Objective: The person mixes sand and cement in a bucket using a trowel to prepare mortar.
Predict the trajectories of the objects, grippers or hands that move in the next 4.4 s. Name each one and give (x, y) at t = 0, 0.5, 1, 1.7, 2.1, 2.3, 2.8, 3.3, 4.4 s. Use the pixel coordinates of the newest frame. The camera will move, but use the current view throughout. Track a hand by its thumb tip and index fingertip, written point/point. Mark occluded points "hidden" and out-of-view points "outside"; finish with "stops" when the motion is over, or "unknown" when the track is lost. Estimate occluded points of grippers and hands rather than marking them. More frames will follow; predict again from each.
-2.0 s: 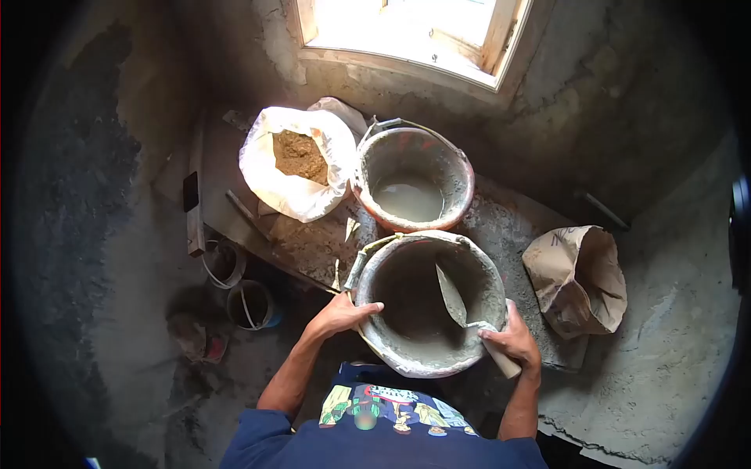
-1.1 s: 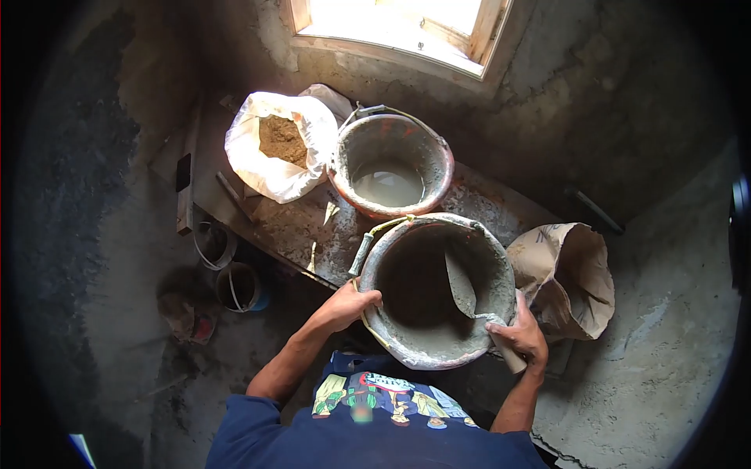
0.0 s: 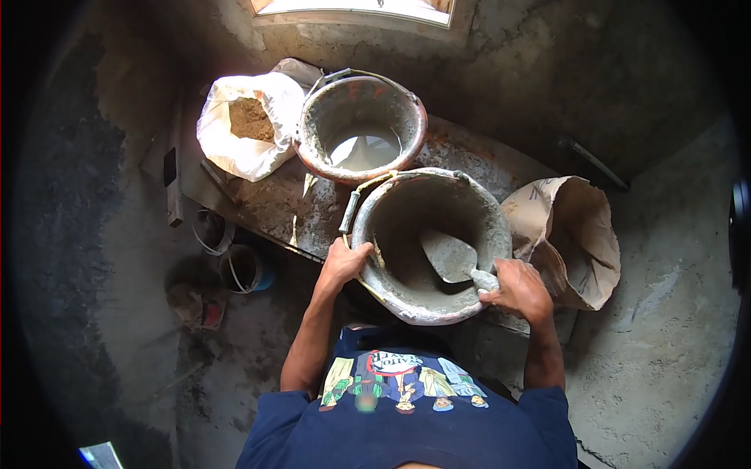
gray cement-crusted bucket with yellow handle: (431, 246) (426, 245) (427, 246) (427, 247) (411, 236) (399, 232) (338, 221) (333, 208) (335, 209)
orange water bucket: (361, 129) (361, 129) (363, 126) (375, 101) stops
trowel with wooden handle: (466, 270) (467, 259) (466, 259) (464, 261) (450, 246) (439, 244) (372, 226) (371, 210) (372, 206)
left hand: (372, 249)/(366, 252) (370, 233)/(361, 244) (340, 158)/(355, 162) (360, 126)/(372, 131) (315, 195)/(332, 199) (337, 226)/(323, 219) (273, 223)/(259, 222) (268, 208)/(257, 203) (270, 213)/(275, 216)
right hand: (484, 298)/(501, 276) (478, 294)/(493, 272) (480, 292)/(495, 270) (476, 295)/(490, 271) (461, 286)/(475, 261) (448, 279)/(464, 258) (384, 266)/(395, 245) (370, 250)/(381, 222) (371, 249)/(382, 223)

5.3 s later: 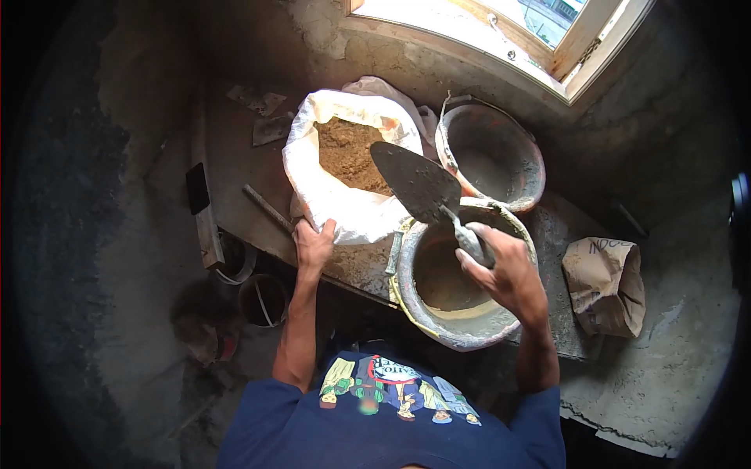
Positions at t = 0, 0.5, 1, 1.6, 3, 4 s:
trowel with wooden handle: (439, 205) (359, 145) (375, 162) (369, 137) stops
left hand: (330, 220)/(321, 219) (323, 230)/(308, 225) (321, 200)/(304, 194) (301, 153)/(309, 154) (293, 131)/(311, 134) (301, 116)/(309, 126)
right hand: (465, 257)/(472, 234) (384, 178)/(392, 167) (395, 187)/(399, 172) (408, 98)/(410, 101) (394, 104)/(391, 117) (396, 97)/(407, 115)

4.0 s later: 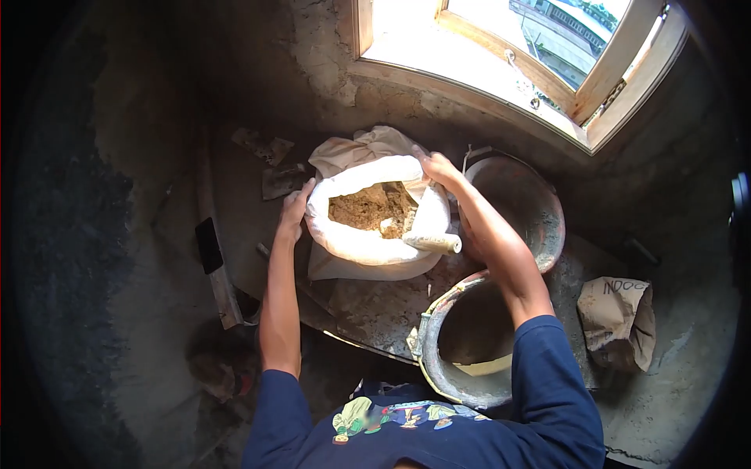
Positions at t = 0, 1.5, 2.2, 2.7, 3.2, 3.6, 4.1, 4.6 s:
white sack of sand: (375, 216) (355, 230) (370, 237) (358, 232) (375, 230) stops
left hand: (314, 181)/(323, 190) (320, 263)/(342, 240) (359, 289)/(365, 278) (353, 275)/(357, 260) (369, 271)/(385, 258) (380, 274)/(384, 263) (345, 283)/(342, 268) (301, 277)/(299, 274)
right hand: (413, 153)/(424, 169) (410, 198)/(393, 204) (418, 235)/(414, 237) (394, 207)/(388, 208) (433, 230)/(430, 238) (430, 230)/(426, 232) (425, 216)/(418, 213) (406, 190)/(427, 181)

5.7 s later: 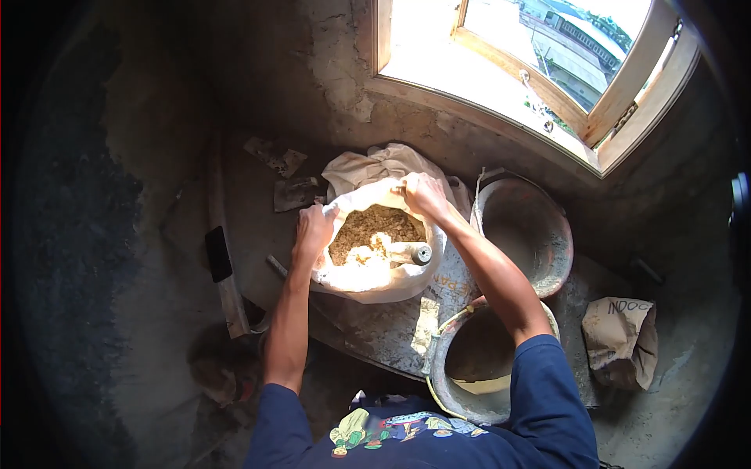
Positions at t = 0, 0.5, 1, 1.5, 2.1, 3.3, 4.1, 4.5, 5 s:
left hand: (338, 207)/(324, 212) (292, 223)/(289, 243) (355, 271)/(370, 272) (384, 300)/(389, 279) (343, 268)/(329, 271) (432, 355)/(416, 339) (452, 351)/(441, 345) stops
right hand: (392, 190)/(401, 186) (401, 181)/(426, 174) (432, 232)/(429, 236) (427, 227)/(431, 238) (397, 233)/(408, 225) (404, 255)/(415, 255) (407, 258)/(408, 253) (410, 267)/(409, 261) (408, 281)/(405, 253)

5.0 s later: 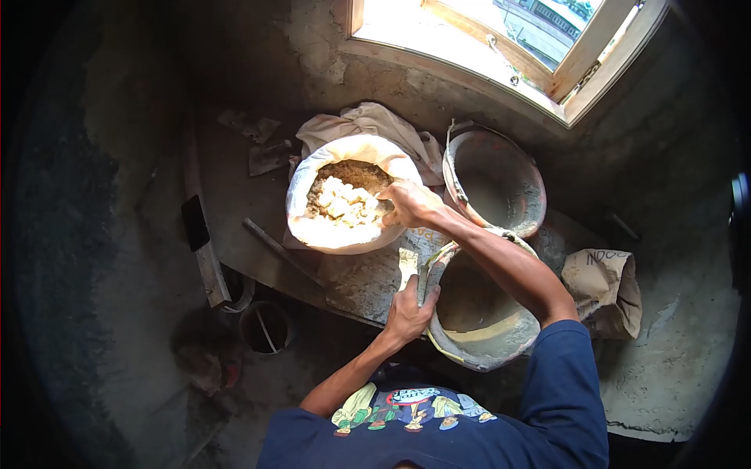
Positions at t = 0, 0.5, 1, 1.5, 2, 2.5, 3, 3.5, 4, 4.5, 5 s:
gray cement-crusted bucket with yellow handle: (482, 303) (470, 301) (470, 303) (469, 302) (469, 303) (466, 299) (464, 299) (461, 299) stops
trowel with wooden handle: (373, 204) (387, 191) (489, 243) (499, 290) (491, 302) (496, 292) (500, 291) (512, 303) (416, 198) (380, 203) (379, 207)
left hand: (437, 289)/(426, 284) (414, 293)/(402, 298) (405, 294)/(398, 295) stops
right hand: (386, 222)/(381, 196) (420, 215)/(414, 187) (533, 271)/(528, 244) (529, 303)/(528, 300) (512, 309)/(512, 307) (520, 307)/(521, 307) (525, 300)/(527, 305) (559, 332)/(553, 305) (450, 231)/(457, 217) (394, 207)/(403, 197) (394, 210)/(399, 199)

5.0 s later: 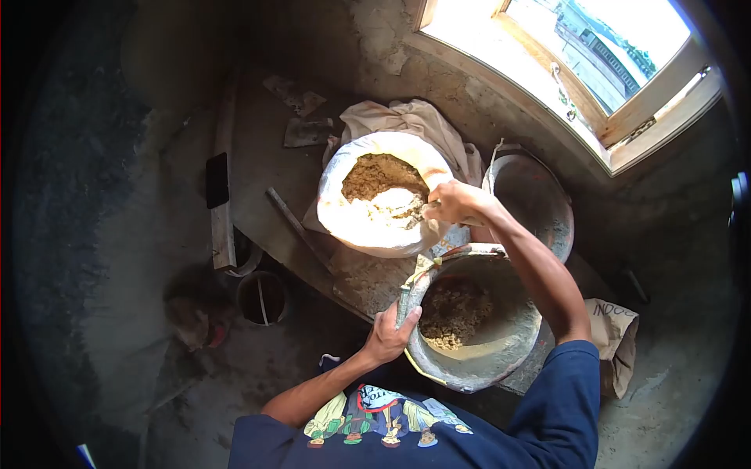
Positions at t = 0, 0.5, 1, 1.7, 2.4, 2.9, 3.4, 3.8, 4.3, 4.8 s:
trowel with wooden handle: (411, 210) (405, 197) (466, 229) (521, 316) (523, 318) (434, 191) (415, 207) (406, 187) (411, 186) (406, 192)
right hand: (426, 216)/(433, 207) (415, 204)/(423, 201) (500, 252)/(501, 255) (534, 360)/(544, 337) (554, 363)/(557, 337) (455, 230)/(463, 216) (427, 206)/(436, 220) (408, 180)/(423, 185) (412, 188)/(428, 189) (404, 194)/(416, 188)

